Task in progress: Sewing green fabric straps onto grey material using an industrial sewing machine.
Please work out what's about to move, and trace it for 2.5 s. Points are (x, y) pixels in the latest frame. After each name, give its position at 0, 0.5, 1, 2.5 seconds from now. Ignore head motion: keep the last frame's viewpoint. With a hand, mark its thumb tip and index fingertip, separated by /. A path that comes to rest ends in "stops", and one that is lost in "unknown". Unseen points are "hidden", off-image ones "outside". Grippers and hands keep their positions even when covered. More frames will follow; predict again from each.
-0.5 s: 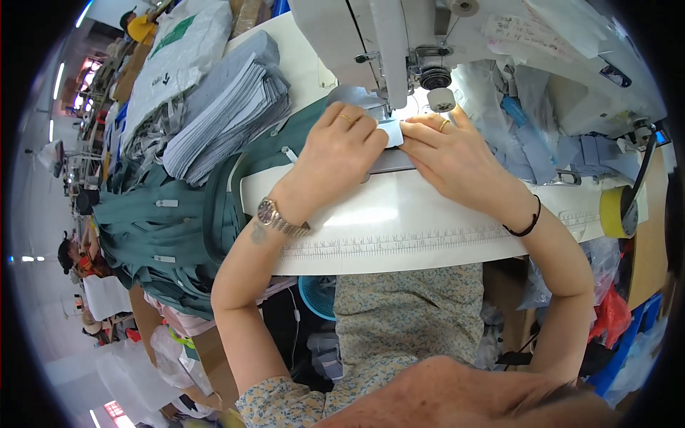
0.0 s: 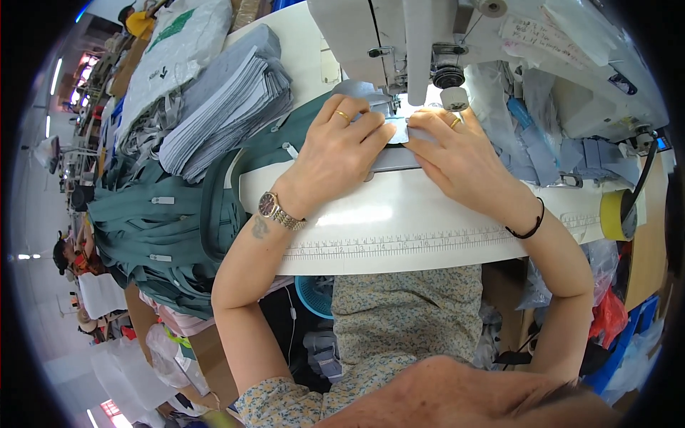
small grey fabric piece: (397, 131) (395, 129) (397, 113) (377, 106)
left hand: (373, 144)/(390, 126) (373, 145)/(388, 124) (378, 122)/(387, 109) (360, 104)/(373, 87)
right hand: (423, 159)/(411, 142) (422, 158)/(408, 141) (423, 150)/(413, 124) (559, 166)/(574, 155)

